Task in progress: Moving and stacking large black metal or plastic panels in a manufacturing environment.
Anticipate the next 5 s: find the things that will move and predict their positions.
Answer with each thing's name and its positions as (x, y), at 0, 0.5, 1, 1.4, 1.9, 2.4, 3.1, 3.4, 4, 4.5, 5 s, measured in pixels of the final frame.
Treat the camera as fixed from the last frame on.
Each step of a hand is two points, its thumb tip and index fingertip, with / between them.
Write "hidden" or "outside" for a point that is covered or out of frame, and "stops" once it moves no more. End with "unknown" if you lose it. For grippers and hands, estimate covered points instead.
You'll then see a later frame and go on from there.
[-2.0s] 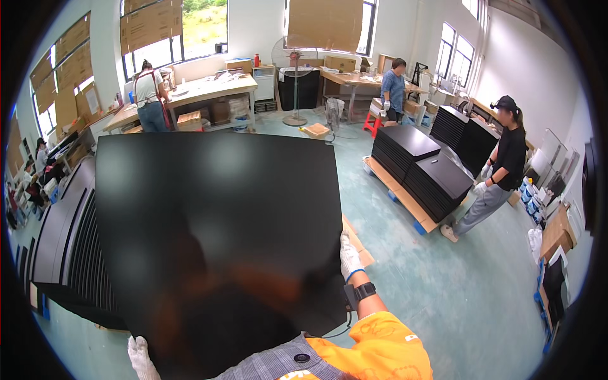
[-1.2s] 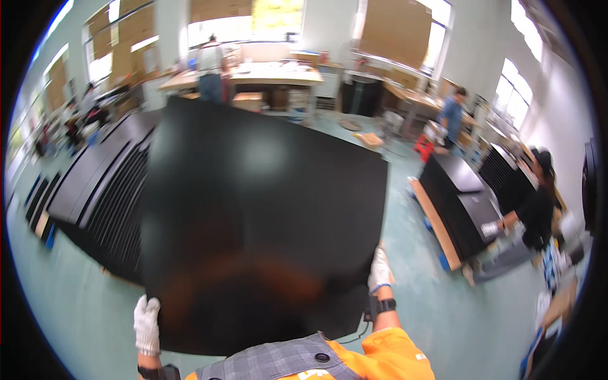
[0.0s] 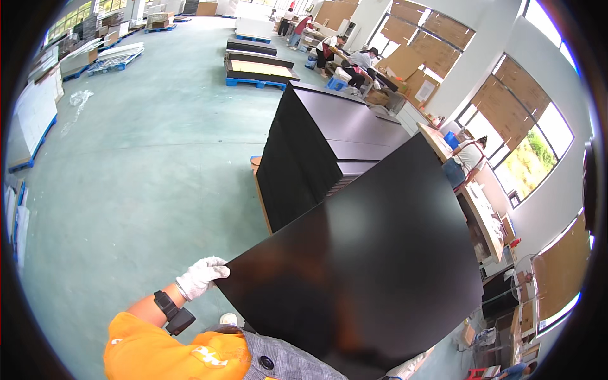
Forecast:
large black panel: (371, 266) (367, 198) (361, 154) (355, 127) (350, 118) stops
left hand: (225, 275)/(227, 270) (251, 184)/(254, 182) (291, 119)/(293, 115) (299, 93)/(302, 95) (303, 90)/(304, 90) (305, 91)/(305, 91) (304, 91)/(297, 100) (303, 91)/(295, 100) (302, 88)/(293, 91) (308, 90)/(301, 83) (307, 89)/(301, 83)
right hand: (425, 351)/(423, 352) (440, 289)/(440, 285) (436, 221)/(431, 221) (417, 197)/(414, 202) (407, 179)/(404, 185) (405, 176)/(401, 186) (402, 174)/(398, 183) (399, 168)/(396, 177) (402, 176)/(396, 183) (399, 178)/(393, 188) (398, 177)/(397, 192)

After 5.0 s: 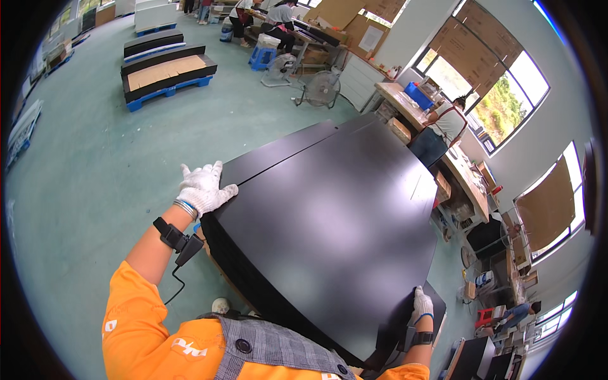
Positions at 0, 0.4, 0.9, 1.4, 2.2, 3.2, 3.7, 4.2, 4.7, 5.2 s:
large black panel: (334, 228) (334, 229) (335, 227) (337, 236) (354, 246) stops
left hand: (234, 187)/(214, 162) (234, 190)/(215, 165) (234, 186)/(215, 161) (228, 186)/(223, 173) (240, 235)/(247, 198) (236, 236)/(241, 197) (233, 234)/(239, 194) (231, 225)/(236, 187) (231, 221)/(236, 184) (230, 212)/(233, 179)
right hand: (420, 286)/(416, 297) (419, 286)/(419, 298) (419, 288)/(418, 300) (440, 284)/(435, 291) (391, 349)/(392, 344) (388, 354)/(392, 348) (390, 355)/(394, 348) unknown

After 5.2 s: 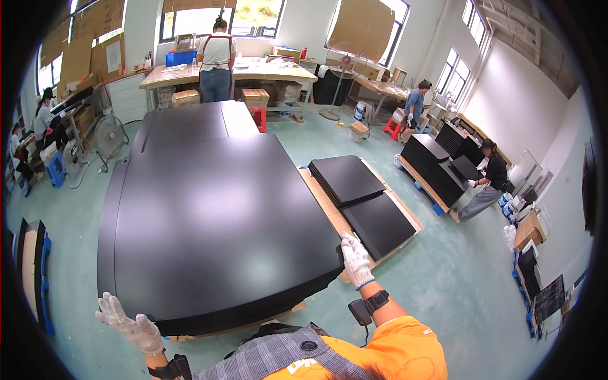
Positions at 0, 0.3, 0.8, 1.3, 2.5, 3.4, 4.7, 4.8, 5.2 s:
large black panel: (219, 224) (219, 225) (221, 227) (384, 157) stops
left hand: (136, 315)/(111, 297) (107, 304)/(89, 303) (106, 302)/(91, 298) (123, 294)/(92, 288) (495, 280)/(487, 271) (493, 224)/(487, 219) (449, 188)/(443, 193) (446, 187)/(440, 192) (441, 184)/(434, 190)
right hand: (344, 242)/(342, 235) (344, 241)/(341, 234) (341, 241)/(340, 235) (367, 272)/(362, 267) (518, 297)/(514, 304) (446, 288)/(443, 298) (457, 250)/(457, 259) (455, 248)/(455, 257) (452, 238)/(453, 245)

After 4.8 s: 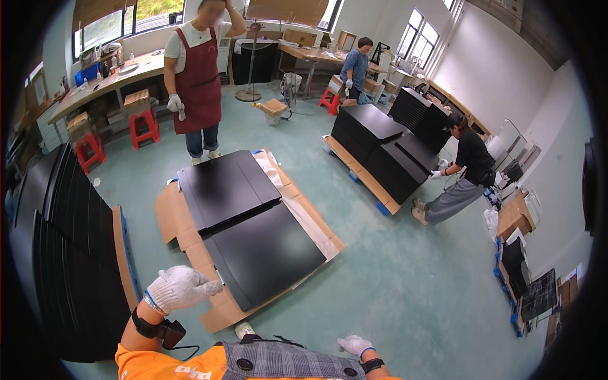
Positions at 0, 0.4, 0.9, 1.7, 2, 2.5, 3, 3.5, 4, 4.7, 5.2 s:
left hand: (218, 288)/(208, 296) (217, 273)/(207, 280) (241, 282)/(235, 286) (229, 305)/(224, 313) (239, 305)/(237, 313) (257, 314)/(256, 313) (251, 279)/(241, 273) (263, 296)/(257, 286) (240, 283)/(227, 280) (243, 280)/(234, 276) unknown
right hand: (337, 341)/(341, 350) (339, 317)/(344, 325) (340, 254)/(343, 253) (338, 285)/(345, 286) (320, 286)/(322, 290) (281, 294)/(283, 302) (272, 301)/(272, 308) (262, 286)/(264, 294) (266, 269)/(263, 272) (268, 259)/(269, 248) (309, 251)/(321, 250)

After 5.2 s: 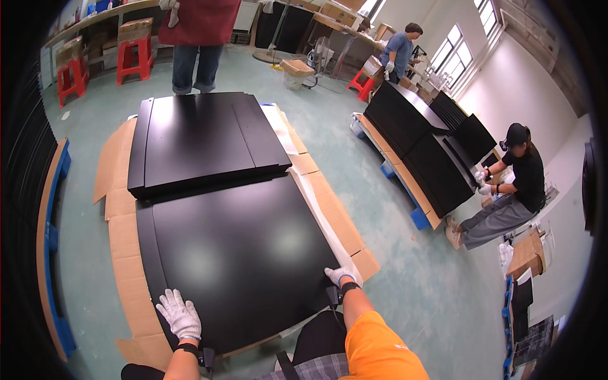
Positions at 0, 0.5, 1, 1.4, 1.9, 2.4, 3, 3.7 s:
right hand: (323, 269)/(340, 268) (261, 325)/(267, 339) (260, 330)/(255, 333) (261, 331)/(256, 332) (268, 330)/(262, 331) (272, 337)/(268, 340) (276, 333)/(268, 338) (268, 349)/(273, 335)

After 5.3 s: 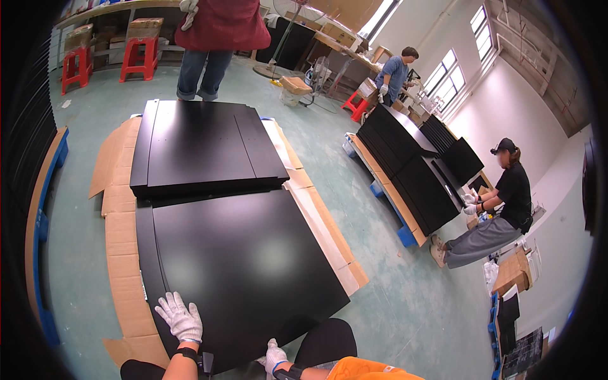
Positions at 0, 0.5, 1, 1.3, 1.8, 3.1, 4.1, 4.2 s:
right hand: (266, 342)/(263, 342) (265, 343)/(265, 344) (265, 343)/(264, 344) (268, 341)/(265, 343) (269, 341)/(263, 344) (261, 346)/(267, 343) (255, 349)/(267, 345) (255, 349)/(267, 345)

